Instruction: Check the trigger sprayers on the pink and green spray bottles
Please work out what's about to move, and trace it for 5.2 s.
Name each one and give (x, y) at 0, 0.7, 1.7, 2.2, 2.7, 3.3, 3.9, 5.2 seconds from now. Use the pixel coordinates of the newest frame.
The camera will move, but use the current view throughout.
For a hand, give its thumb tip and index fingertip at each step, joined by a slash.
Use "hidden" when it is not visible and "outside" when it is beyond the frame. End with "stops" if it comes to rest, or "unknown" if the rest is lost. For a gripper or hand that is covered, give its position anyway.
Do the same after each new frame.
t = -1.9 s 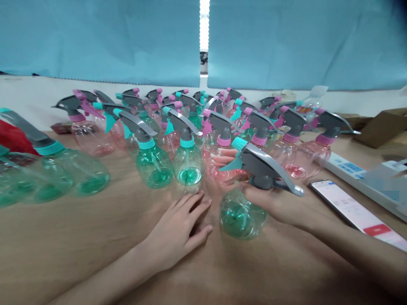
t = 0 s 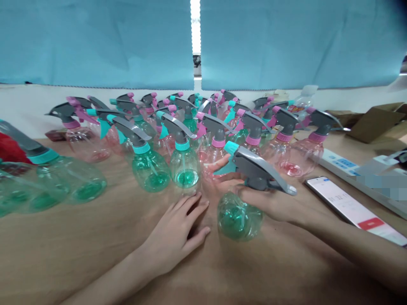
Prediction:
green spray bottle with grey and teal trigger: (245, 202) (244, 203) (244, 203) (245, 202) (248, 208) (204, 223) outside (111, 172)
left hand: (207, 229)/(209, 204) (207, 229)/(209, 204) (207, 229)/(209, 204) (206, 227)/(209, 203) (207, 224)/(210, 203) (207, 254)/(197, 209) outside/(71, 266) (114, 182)/(93, 160)
right hand: (233, 187)/(211, 162) (229, 186)/(210, 164) (229, 186)/(210, 161) (231, 184)/(219, 173) (239, 191)/(226, 183) (189, 207)/(166, 178) outside (123, 142)/(132, 124)

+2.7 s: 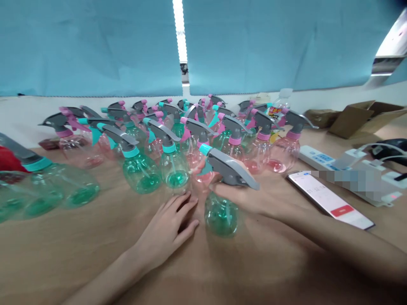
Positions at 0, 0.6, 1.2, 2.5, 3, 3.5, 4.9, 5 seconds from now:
green spray bottle with grey and teal trigger: (225, 202) (189, 218) (65, 293) (104, 178) (102, 173) stops
green spray bottle with grey and teal trigger: (139, 165) (139, 165) (139, 165) (137, 171) (129, 201) (175, 251) (229, 204) (229, 203)
left hand: (196, 221)/(199, 202) (192, 247)/(183, 206) (96, 302)/(66, 259) (107, 186)/(86, 167) (110, 250)/(93, 210) (187, 294)/(161, 231) (207, 240)/(203, 195) (206, 238)/(202, 196)
right hand: (216, 188)/(202, 181) (172, 203)/(150, 179) outside (114, 148)/(123, 132) (93, 177)/(104, 157) (124, 301)/(147, 245) (206, 181)/(209, 182) (205, 180)/(210, 181)

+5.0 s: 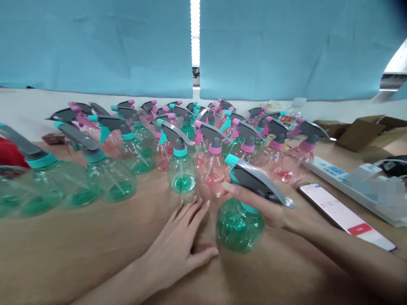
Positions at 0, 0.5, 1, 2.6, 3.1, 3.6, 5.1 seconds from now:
left hand: (215, 250)/(211, 203) (207, 238)/(207, 205) stops
right hand: (225, 189)/(228, 190) (224, 193)/(212, 174) (224, 191)/(209, 174) (225, 191)/(213, 171) (229, 193)/(222, 188) (225, 190)/(212, 167) (226, 192)/(214, 169)

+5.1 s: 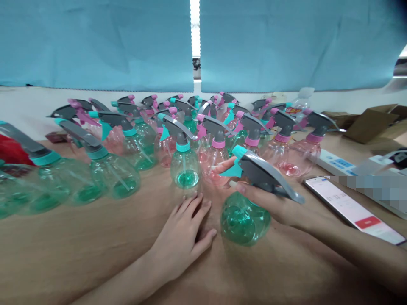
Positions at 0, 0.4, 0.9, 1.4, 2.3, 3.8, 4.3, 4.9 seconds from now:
right hand: (231, 186)/(218, 163) (236, 183)/(233, 185) (232, 186)/(231, 193) (231, 188)/(228, 189) (232, 188)/(219, 168) (232, 188)/(219, 173) stops

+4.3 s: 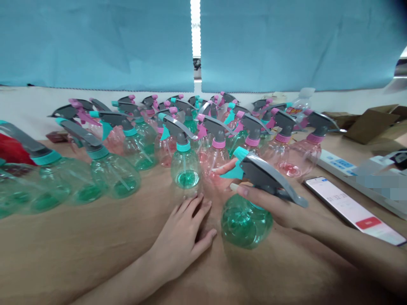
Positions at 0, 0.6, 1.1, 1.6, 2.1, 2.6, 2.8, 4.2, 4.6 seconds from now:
green spray bottle with grey and teal trigger: (252, 209) (252, 209) (252, 209) (252, 209) (253, 210) (254, 212) (254, 212) (145, 186) (146, 174)
left hand: (212, 230)/(211, 203) (213, 231)/(211, 204) (212, 230)/(211, 204) (212, 230)/(211, 204) (212, 229)/(211, 204) (213, 227)/(211, 203) (213, 226)/(212, 203) (125, 241)/(136, 229) (129, 244)/(142, 230)
right hand: (233, 189)/(219, 170) (233, 188)/(220, 172) (234, 189)/(222, 173) (233, 189)/(221, 173) (234, 186)/(232, 186) (233, 188)/(226, 175) (232, 190)/(226, 173) (127, 190)/(144, 171) (132, 171)/(144, 164)

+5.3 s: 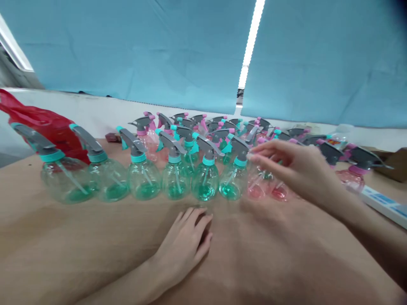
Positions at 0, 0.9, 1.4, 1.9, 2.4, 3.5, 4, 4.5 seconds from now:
green spray bottle with grey and teal trigger: (235, 174) (245, 201) (291, 226) (327, 230) (323, 210) (313, 211) (313, 211) (317, 211)
left hand: (206, 233)/(213, 222) (249, 232)/(233, 193) (316, 269)/(284, 206) (350, 278)/(318, 213) (286, 253)/(281, 215) (268, 242)/(267, 218) stops
right hand: (249, 161)/(249, 159) (250, 168)/(253, 164) (372, 240)/(306, 181) (332, 206)/(317, 184) (315, 183)/(308, 179) (307, 188)/(299, 177) (313, 192)/(307, 179) (322, 197)/(315, 184)

